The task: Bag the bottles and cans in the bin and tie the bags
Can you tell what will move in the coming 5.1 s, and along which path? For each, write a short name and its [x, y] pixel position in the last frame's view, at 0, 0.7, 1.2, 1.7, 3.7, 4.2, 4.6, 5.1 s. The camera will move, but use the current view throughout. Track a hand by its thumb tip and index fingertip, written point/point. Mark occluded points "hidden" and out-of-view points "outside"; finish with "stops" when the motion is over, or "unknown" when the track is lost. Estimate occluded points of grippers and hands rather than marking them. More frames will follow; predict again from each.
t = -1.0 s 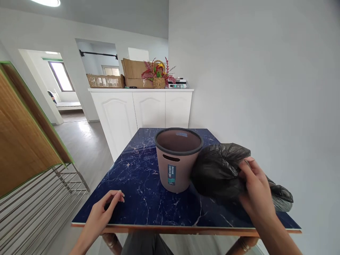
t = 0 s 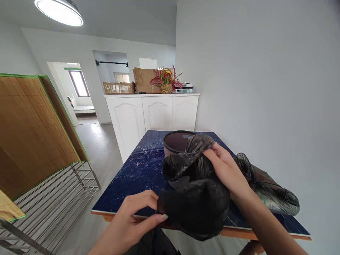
black bin liner: [195, 190] [145, 188] [126, 209] [102, 213] [165, 153] [183, 116] [188, 133] [184, 134]
left hand: [167, 213]/[158, 224] [59, 206]/[42, 225] unknown
right hand: [196, 145]/[191, 143] [180, 163]/[177, 159] [168, 195]/[172, 192] [154, 183]/[152, 187] [175, 177]/[157, 163] [187, 135]/[185, 109] [176, 145]/[171, 144] [174, 146]/[175, 146]

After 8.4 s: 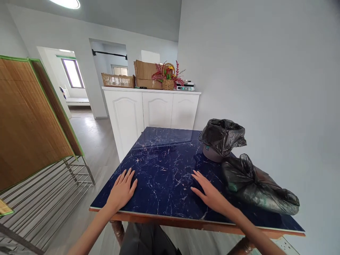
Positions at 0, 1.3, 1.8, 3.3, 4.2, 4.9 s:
black trash bag: [256, 186] [256, 186] [256, 186] [169, 167] [170, 162] [170, 158]
left hand: [137, 181]/[135, 171] [136, 184]/[136, 172] [138, 185]/[138, 173] [143, 175]/[146, 170] [160, 158]/[159, 157] [156, 152]/[151, 147]
right hand: [192, 189]/[190, 175] [190, 192]/[189, 179] [191, 189]/[190, 178] [180, 156]/[176, 156] [172, 153]/[172, 154] [183, 146]/[187, 138]

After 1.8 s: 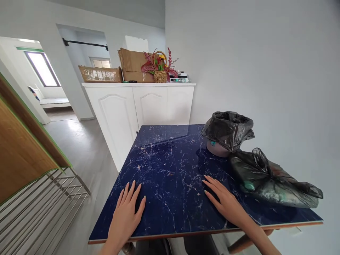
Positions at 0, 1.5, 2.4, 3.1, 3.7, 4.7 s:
black trash bag: [268, 181] [181, 175] [178, 166] [178, 162] [176, 164] [178, 170]
left hand: [144, 199]/[141, 183] [151, 189]/[153, 181] [166, 163]/[164, 161] [159, 156]/[153, 151] [154, 168]/[158, 158] [151, 181]/[153, 177]
right hand: [206, 193]/[201, 180] [191, 159]/[186, 159] [178, 155]/[179, 156] [189, 146]/[192, 136] [183, 174]/[182, 177] [205, 184]/[196, 180]

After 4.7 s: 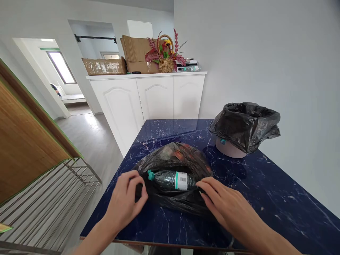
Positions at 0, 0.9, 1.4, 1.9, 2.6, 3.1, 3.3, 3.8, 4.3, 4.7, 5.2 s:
black trash bag: [174, 174] [179, 167] [175, 167] [172, 166] [171, 163] [172, 155] [175, 155] [170, 164] [170, 164] [173, 172] [173, 172]
clear bottle with teal cap: [172, 180] [138, 171] [127, 144] stops
clear bottle with teal cap: hidden hidden hidden hidden [152, 170] [150, 178] [127, 171] [109, 157] [115, 157] stops
orange soda can: hidden hidden hidden hidden hidden hidden hidden hidden hidden [197, 166] [191, 174]
left hand: [143, 183]/[145, 179] [123, 157]/[124, 155] [128, 129]/[126, 130] [129, 148]/[124, 138] [141, 183]/[141, 171] [149, 188]/[148, 166] [122, 177]/[124, 159] [107, 149]/[105, 146] [115, 160]/[106, 147] [110, 172]/[90, 158] [159, 205]/[162, 182]
right hand: [205, 193]/[196, 187] [195, 193]/[190, 174] [196, 192]/[192, 173] [182, 181]/[168, 172] [162, 167]/[150, 160] [149, 190]/[143, 166] [152, 195]/[146, 163] [178, 177]/[170, 166] [189, 166]/[184, 157] [199, 168]/[197, 159] [191, 186]/[186, 163]

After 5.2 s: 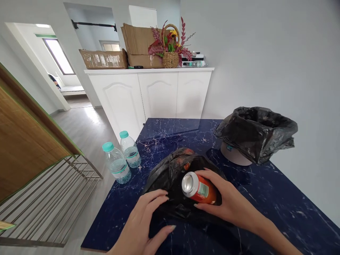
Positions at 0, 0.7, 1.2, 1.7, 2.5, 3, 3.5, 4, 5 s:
black trash bag: [178, 181] [178, 181] [178, 181] [178, 181] [178, 181] [178, 181] [178, 181] [178, 181] [207, 198]
orange soda can: [199, 188] [117, 201] [100, 202] [109, 190] [116, 183] stops
orange soda can: hidden hidden hidden hidden [189, 193] [133, 218] [100, 210] [104, 205] [104, 205]
left hand: [165, 224]/[169, 201] [118, 213]/[126, 198] [117, 201]/[108, 196] [123, 191]/[111, 185] [119, 208]/[114, 201] [141, 229]/[130, 209] [119, 210]/[97, 208] [117, 221]/[99, 221] [185, 175]/[186, 176]
right hand: [199, 202]/[193, 175] [186, 213]/[177, 182] [191, 183]/[187, 175] [192, 169]/[183, 165] [191, 207]/[187, 177] [205, 221]/[197, 197] [210, 220]/[202, 205] [210, 218]/[202, 207] [211, 206]/[199, 192]

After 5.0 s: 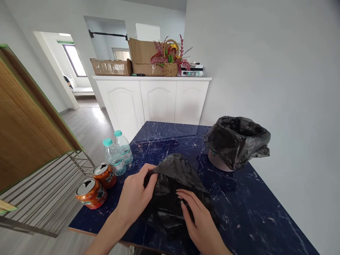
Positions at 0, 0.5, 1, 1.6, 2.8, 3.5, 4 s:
black trash bag: [176, 195] [176, 200] [176, 204] [176, 199] [190, 220] [187, 206] [178, 202]
left hand: [156, 172]/[159, 173] [159, 166]/[161, 169] [162, 158]/[162, 162] [162, 186]/[164, 166] [141, 223]/[149, 216] [152, 210]/[161, 194] [137, 212]/[147, 194]

